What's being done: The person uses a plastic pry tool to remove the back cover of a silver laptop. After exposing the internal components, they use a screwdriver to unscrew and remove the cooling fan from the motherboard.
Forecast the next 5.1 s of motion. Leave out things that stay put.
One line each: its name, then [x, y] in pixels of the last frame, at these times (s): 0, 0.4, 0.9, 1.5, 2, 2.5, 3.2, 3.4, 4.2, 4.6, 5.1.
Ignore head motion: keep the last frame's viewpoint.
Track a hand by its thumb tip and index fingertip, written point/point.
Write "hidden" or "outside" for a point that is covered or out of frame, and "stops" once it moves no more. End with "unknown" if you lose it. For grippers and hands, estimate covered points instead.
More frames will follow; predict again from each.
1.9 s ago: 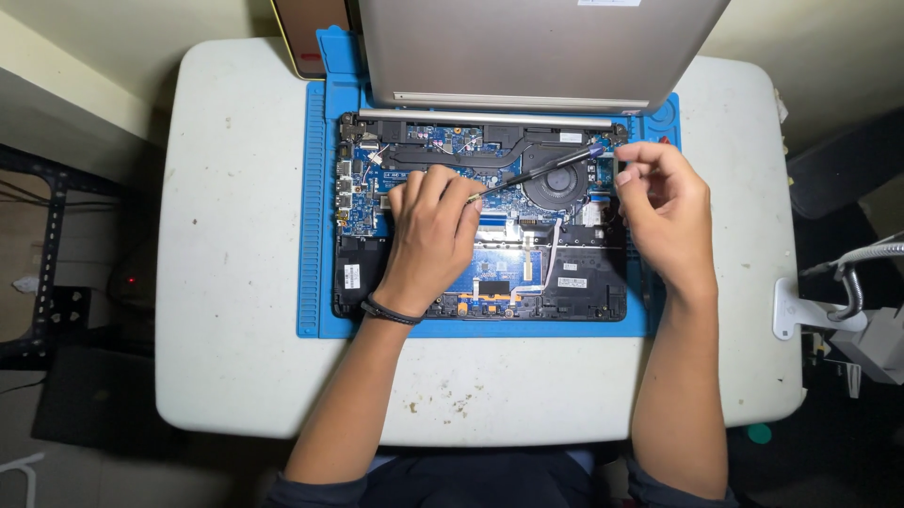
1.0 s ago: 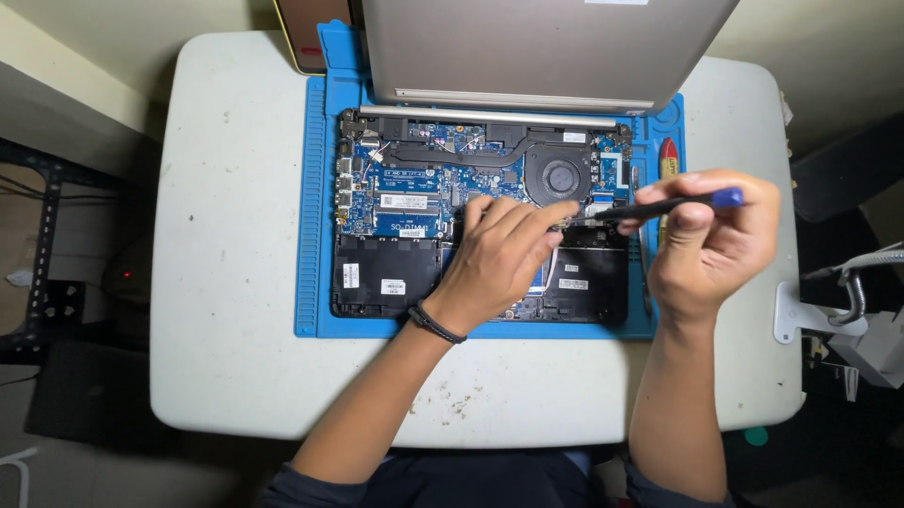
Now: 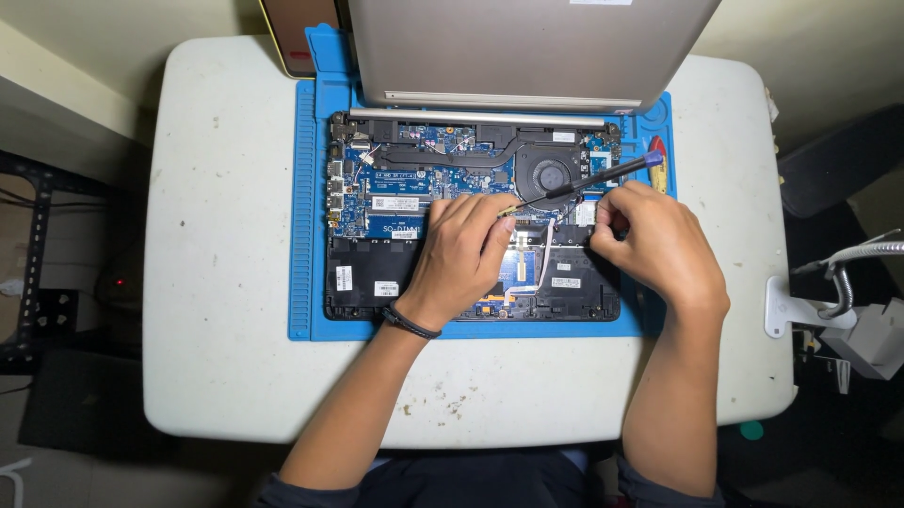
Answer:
black precision screwdriver with blue cap: [579, 185] [575, 182] [576, 181] [576, 182] [613, 201] [713, 206] [692, 206] [689, 199] [696, 188] [689, 196] [684, 191]
left hand: [509, 219]/[519, 207] [507, 216]/[516, 205] [505, 216]/[515, 205] [503, 217]/[514, 206] [524, 232]/[541, 209] [522, 236]/[536, 215] [521, 237]/[536, 218] [521, 237]/[536, 219] [521, 237]/[536, 218] [520, 239]/[535, 221] [586, 222]/[606, 192]
right hand: [599, 225]/[606, 228] [604, 225]/[608, 229] [607, 225]/[611, 231] [620, 222]/[620, 220] [663, 192]/[653, 181] [771, 190]/[762, 188] [728, 190]/[730, 187] [717, 176]/[737, 178] [737, 163]/[756, 140] [710, 166]/[732, 155] [713, 172]/[734, 140]

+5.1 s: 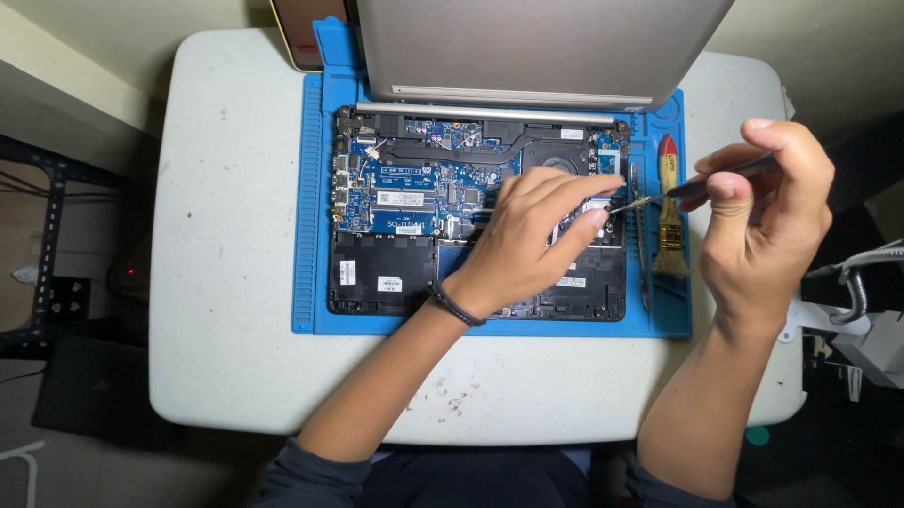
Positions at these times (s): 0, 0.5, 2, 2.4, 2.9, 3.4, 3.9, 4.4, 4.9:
black precision screwdriver with blue cap: [696, 188] [686, 188] [705, 192] [703, 193] [694, 197] [699, 197] [700, 192] [709, 198] [719, 206]
left hand: [595, 218]/[616, 188] [668, 203]/[680, 198] [570, 233]/[579, 216] [568, 234]/[579, 218] [565, 233]/[578, 218] [567, 233]/[581, 219] [568, 233]/[582, 218] [569, 233]/[583, 218] [579, 225]/[587, 208]
right hand: [727, 168]/[749, 135] [711, 185]/[713, 169] [722, 164]/[765, 169] [726, 165]/[749, 178] [729, 184]/[727, 179] [734, 197]/[739, 184] [709, 166]/[756, 169] [733, 168]/[763, 178] [767, 163]/[808, 182]

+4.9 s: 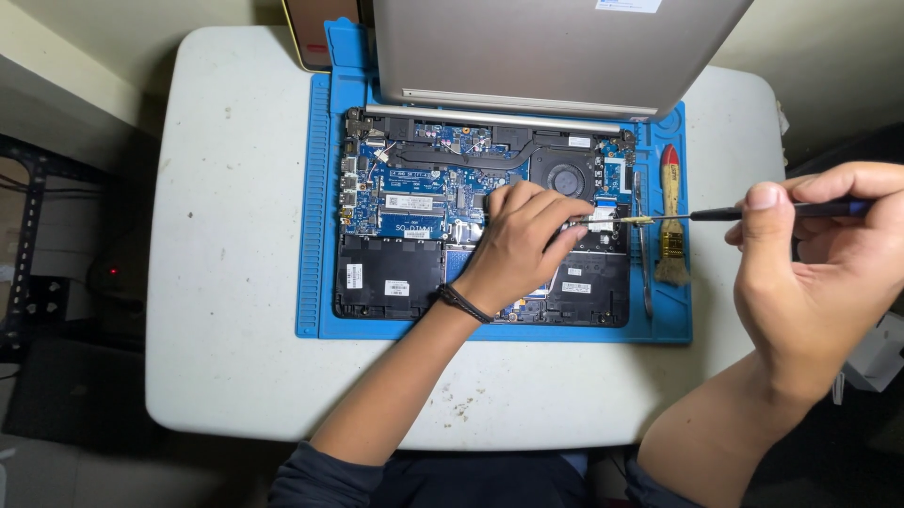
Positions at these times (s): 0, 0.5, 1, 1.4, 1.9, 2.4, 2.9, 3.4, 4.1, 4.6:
black precision screwdriver with blue cap: [723, 214] [687, 186] [642, 199] [640, 204] [630, 189] [592, 147] [589, 147] [592, 144] [634, 198] [738, 186]
small silver metal bracket: [602, 220] [602, 220] [602, 220] [602, 220] [602, 220] [597, 221] [598, 220] [614, 216] [560, 271] [560, 271]
left hand: [581, 230]/[588, 213] [532, 195]/[548, 172] [565, 213]/[582, 189] [568, 220]/[571, 182] [554, 211]/[568, 199] [526, 186]/[539, 175] [525, 183]/[542, 170] [522, 183]/[538, 172] [560, 219]/[575, 210] [557, 225]/[569, 193]
right hand: [771, 173]/[810, 193] [750, 158]/[782, 176] [677, 172]/[708, 186] [684, 175]/[717, 189] [700, 171]/[704, 156] [605, 235]/[606, 216] [605, 234]/[607, 216] [621, 232]/[623, 215] [694, 195]/[672, 170] [805, 195]/[802, 188]

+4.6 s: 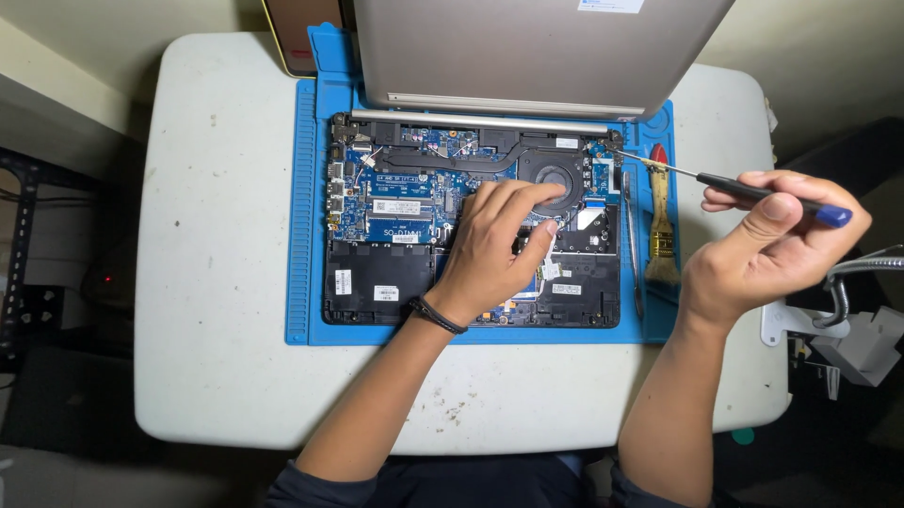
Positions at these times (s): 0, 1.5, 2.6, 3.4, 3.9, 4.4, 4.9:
black precision screwdriver with blue cap: [727, 185] [693, 180] [671, 140] [683, 134] [692, 137] [695, 128] [669, 119]
left hand: [550, 226]/[561, 193] [547, 228]/[561, 217] [549, 230]/[562, 223] [623, 176]/[640, 132] [674, 148]/[671, 144] [673, 139]/[685, 129] [665, 132]/[656, 131]
right hand: [793, 194]/[791, 186] [735, 183]/[735, 173] [689, 121]/[706, 126] [713, 107]/[733, 91] [734, 116]/[727, 104] [733, 102]/[724, 79] [706, 111]/[686, 77]

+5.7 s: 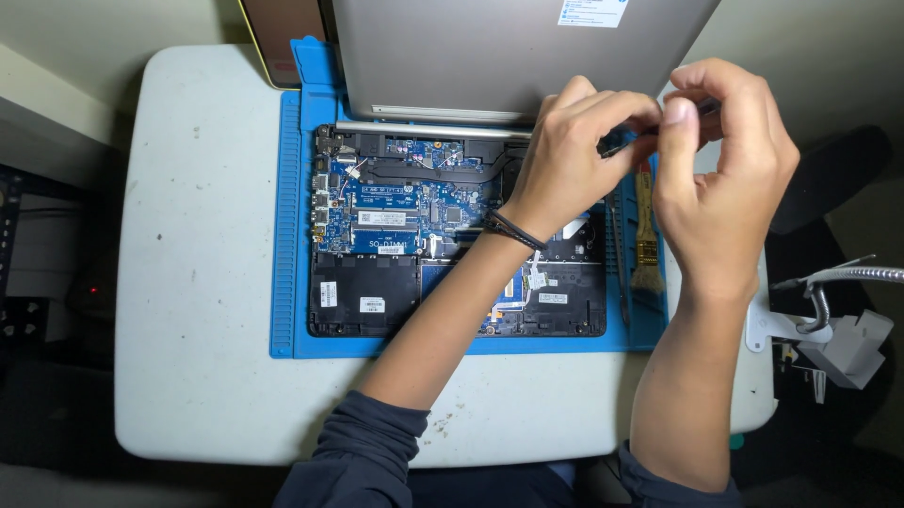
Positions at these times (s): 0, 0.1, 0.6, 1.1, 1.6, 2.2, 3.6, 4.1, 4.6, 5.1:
black precision screwdriver with blue cap: [654, 130] [659, 135] [674, 141] [666, 153] [659, 165] [674, 166] [655, 190] [620, 204] [627, 200] [683, 192]
left hand: [658, 137]/[655, 131] [653, 142]/[648, 126] [553, 229]/[547, 214] [551, 232]/[544, 217] [548, 232]/[545, 217] [545, 232]/[545, 216] [516, 198]/[519, 192] [548, 221]/[549, 214] [556, 230]/[550, 219] [545, 223]/[550, 204]
right hand: [697, 108]/[679, 87] [695, 97]/[684, 94] [706, 117]/[713, 121] [701, 144]/[703, 130] [690, 159]/[697, 145] [705, 150]/[730, 157] [706, 164]/[750, 166] [657, 179]/[703, 171] [667, 172]/[716, 161] [730, 159]/[772, 153]

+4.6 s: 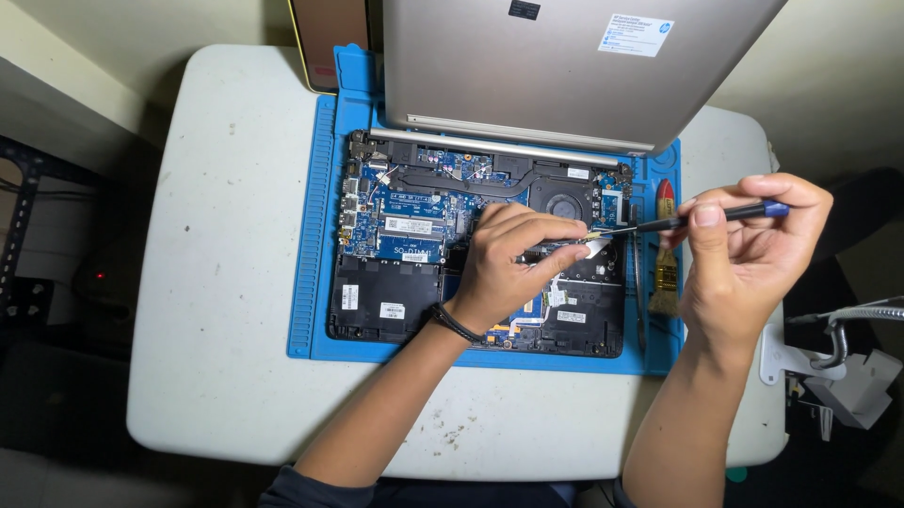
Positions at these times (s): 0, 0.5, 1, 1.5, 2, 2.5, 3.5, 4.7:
black precision screwdriver with blue cap: [661, 224] [722, 221] [714, 219] [704, 215] [691, 208] [699, 203] [697, 214] [706, 224]
left hand: [586, 249]/[581, 238] [573, 241]/[580, 223] [568, 244]/[579, 233] [566, 244]/[578, 235] [566, 245]/[577, 237] [567, 244]/[578, 236] [564, 244]/[577, 237] [594, 273]/[597, 229]
right hand: [705, 200]/[754, 193] [774, 193]/[815, 190] [760, 193]/[791, 186] [738, 188]/[776, 175] [711, 188]/[736, 186] [726, 177]/[742, 185] [728, 197]/[751, 195] [740, 205]/[772, 211]

